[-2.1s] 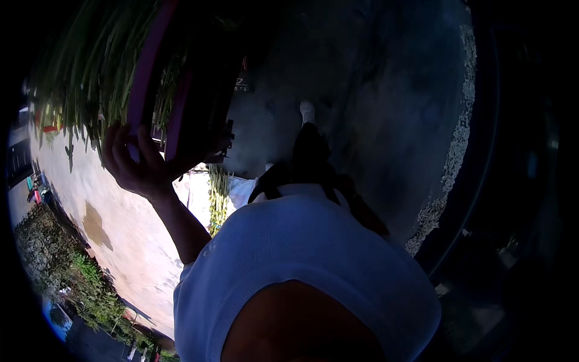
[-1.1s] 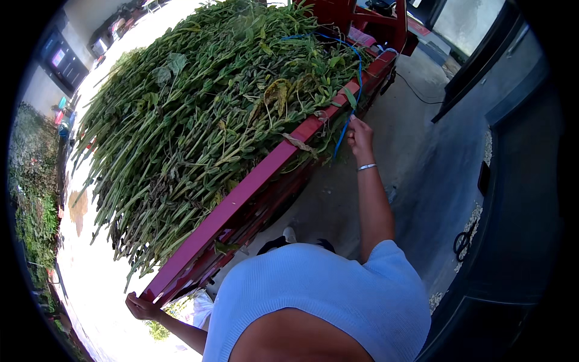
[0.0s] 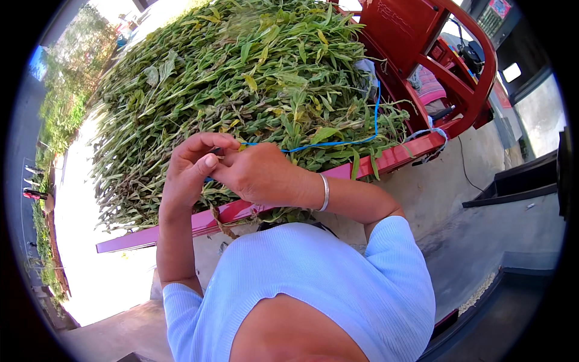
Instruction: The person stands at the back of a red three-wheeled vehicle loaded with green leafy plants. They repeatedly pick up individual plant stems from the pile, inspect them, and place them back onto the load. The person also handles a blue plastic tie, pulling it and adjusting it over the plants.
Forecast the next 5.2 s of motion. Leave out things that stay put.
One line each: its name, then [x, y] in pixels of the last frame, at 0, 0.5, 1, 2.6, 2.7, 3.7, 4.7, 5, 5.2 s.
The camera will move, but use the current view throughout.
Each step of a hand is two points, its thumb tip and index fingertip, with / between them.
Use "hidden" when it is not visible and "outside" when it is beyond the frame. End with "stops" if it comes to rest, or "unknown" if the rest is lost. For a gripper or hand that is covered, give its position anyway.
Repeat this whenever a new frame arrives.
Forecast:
blue plastic tie: [312, 146] [242, 139] [264, 125] [261, 132] [260, 133] [251, 134] [217, 134] [213, 147] [215, 140]
left hand: [219, 158]/[225, 142] [185, 156]/[177, 152] [159, 161]/[157, 166] [150, 156]/[154, 165] [150, 156]/[154, 166] [138, 156]/[137, 150] [119, 115]/[120, 113] [130, 79]/[130, 76] [153, 63]/[153, 61]
right hand: [225, 178]/[216, 172] [282, 139]/[285, 138] [361, 104]/[359, 106] [351, 116]/[346, 117] [351, 117]/[346, 117] [381, 102]/[376, 99] [313, 167]/[310, 165] [293, 211]/[290, 209] [280, 219]/[277, 218]

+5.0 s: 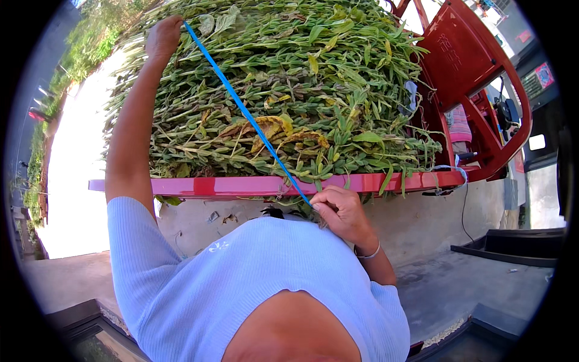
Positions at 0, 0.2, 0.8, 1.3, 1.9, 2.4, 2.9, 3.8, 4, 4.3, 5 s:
blue plastic tie: [248, 116] [251, 109] [244, 118] [244, 123] [230, 125] [246, 120] [201, 112] [159, 130] [146, 107] [169, 93] [193, 96]
handful of green stems with withered leaves: hidden hidden hidden hidden hidden hidden [182, 30] [157, 35] [158, 8] [183, 15] [190, 18]
left hand: [181, 20]/[181, 18] [210, 13]/[210, 11] [177, 82]/[183, 84] [235, 191]/[258, 188] [232, 205]/[236, 211] [229, 211]/[229, 212] [216, 215]/[218, 220] [169, 221]/[175, 227] [154, 199]/[162, 208] [168, 172]/[171, 178] [191, 204]/[188, 201]
right hand: [317, 204]/[315, 201] [302, 208]/[300, 206] [291, 208]/[287, 209] [269, 216]/[264, 214] [232, 107]/[254, 83] [260, 51]/[266, 36] [192, 34]/[189, 33] [168, 43]/[154, 33] [172, 11]/[159, 1] [190, 21]/[180, 6] [215, 14]/[216, 18]

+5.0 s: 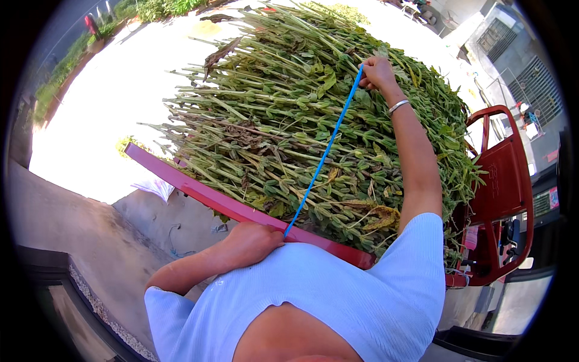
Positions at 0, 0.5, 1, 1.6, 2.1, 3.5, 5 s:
blue plastic tie: [329, 148] [318, 167] [310, 163] [319, 154] stops
left hand: [278, 248]/[273, 243] [270, 251]/[272, 244] [216, 239]/[221, 228] [335, 150]/[337, 154] [331, 142]/[337, 144] [258, 138]/[269, 143] [272, 57]/[281, 56]
right hand: [362, 67]/[361, 72] [345, 88]/[348, 86] [341, 87]/[347, 85] [344, 96]/[351, 93] [370, 87]/[380, 68] [350, 176]/[348, 157] [359, 95]/[359, 84]

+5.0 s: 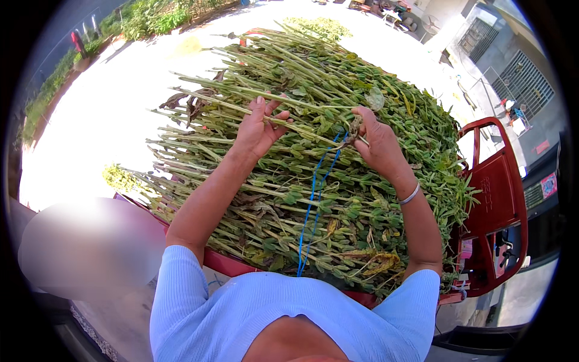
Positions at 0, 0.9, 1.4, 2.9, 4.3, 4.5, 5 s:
bunch of green pod stems: [317, 125] [312, 131] [292, 121] [363, 155] [327, 184] [305, 213] [289, 214]
withered leafy sprig: [355, 129] [361, 102] hidden [450, 339] hidden hidden hidden
left hand: [261, 98]/[271, 95] [272, 105]/[284, 107] [287, 106]/[296, 108] [264, 98]/[277, 114] [201, 135]/[219, 157] [203, 169]/[216, 185] [223, 182]/[235, 189]
right hand: [356, 139]/[356, 128] [352, 108]/[362, 104] [228, 79]/[245, 89] [457, 341]/[449, 345] [434, 200]/[434, 186] [399, 231]/[398, 220] [396, 234]/[395, 220]

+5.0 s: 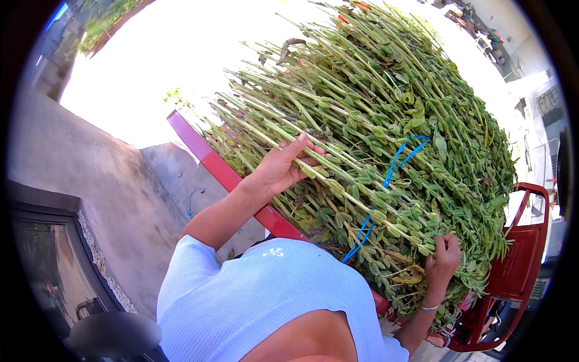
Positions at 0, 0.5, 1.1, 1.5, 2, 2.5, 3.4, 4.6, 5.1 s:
bunch of green pod stems: [357, 192] [367, 213] [388, 220] [388, 220] hidden hidden hidden hidden hidden
single green pod stem: hidden [408, 156] [408, 156] [438, 113] [382, 189] [361, 180] [406, 201] hidden hidden
pair of green pod stems: hidden hidden hidden hidden hidden hidden [446, 119] [400, 140] [444, 132]
dry brown leaf: hidden hidden hidden hidden hidden hidden hidden [487, 205] [548, 237]
left hand: [303, 135]/[312, 146] [289, 190]/[281, 187] [372, 223]/[396, 187] [377, 226]/[388, 180] [374, 241]/[392, 215] [385, 226]/[406, 200] [384, 227]/[405, 188] [323, 65]/[338, 88] [222, 43]/[245, 60]
right hand: [434, 253]/[439, 240] [426, 261]/[435, 245] [432, 176]/[440, 163] [466, 145]/[475, 135] [432, 228]/[442, 213] [431, 245]/[439, 231] [457, 155]/[474, 140] [444, 175]/[464, 155] [507, 197]/[527, 187]

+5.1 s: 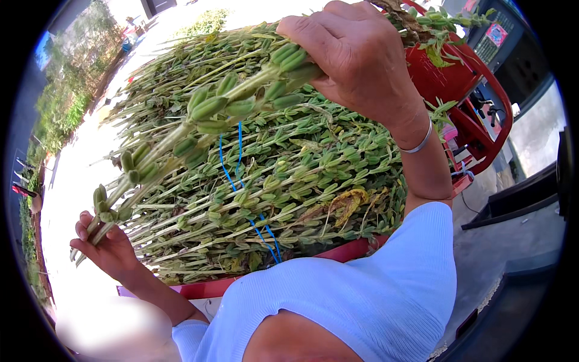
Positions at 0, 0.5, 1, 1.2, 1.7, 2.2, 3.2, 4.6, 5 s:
pair of green pod stems: [253, 86] [270, 180] [276, 181] [279, 173] stops
dry brown leaf: [398, 18] [355, 155] [350, 153] [366, 150] [404, 143] hidden hidden hidden hidden
left hand: [76, 241]/[90, 237] [136, 244]/[147, 234] [241, 232]/[215, 200] [248, 225]/[228, 177] [246, 219]/[229, 180] [248, 218]/[228, 184] [260, 217]/[237, 184] [132, 128]/[126, 125] [181, 108]/[186, 115]
right hand: [304, 69]/[292, 39] [290, 193]/[282, 165] [290, 195]/[279, 160] [317, 186]/[309, 147] [394, 155]/[396, 144] [479, 198]/[488, 196] [256, 170]/[251, 167] [285, 83]/[270, 70] [290, 86]/[276, 73]

